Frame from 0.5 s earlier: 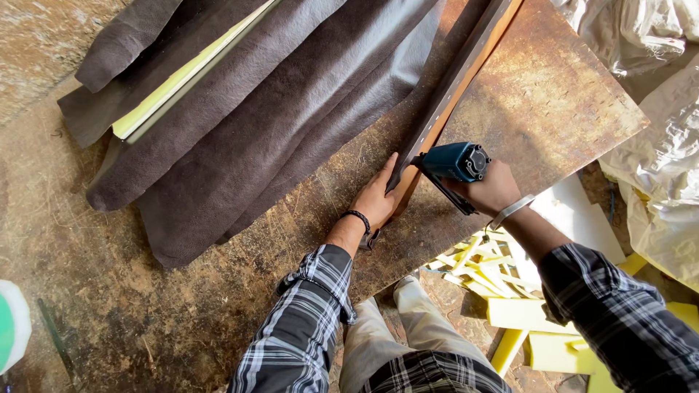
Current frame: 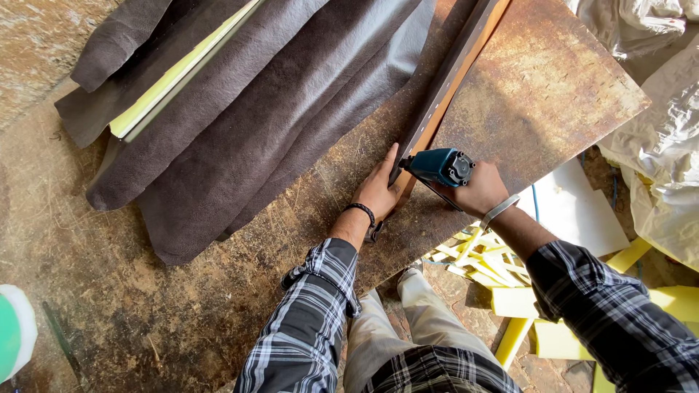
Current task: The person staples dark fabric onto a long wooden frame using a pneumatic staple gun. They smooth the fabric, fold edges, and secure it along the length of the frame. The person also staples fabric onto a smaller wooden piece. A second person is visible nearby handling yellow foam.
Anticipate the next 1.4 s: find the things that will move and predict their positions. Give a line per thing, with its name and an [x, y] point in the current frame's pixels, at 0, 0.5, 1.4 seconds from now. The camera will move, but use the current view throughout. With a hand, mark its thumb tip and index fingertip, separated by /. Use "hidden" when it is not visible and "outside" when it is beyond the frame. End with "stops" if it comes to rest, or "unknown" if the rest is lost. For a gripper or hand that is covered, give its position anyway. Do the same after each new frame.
teal pneumatic staple gun: [440, 168] [437, 189] [415, 215]
long wooden frame with dark fabric: [448, 90] [449, 98] [434, 94]
left hand: [397, 188]/[395, 143] [395, 225]/[377, 182] [387, 226]/[372, 188]
right hand: [436, 187]/[458, 188] [430, 204]/[449, 202] [419, 238]/[438, 233]

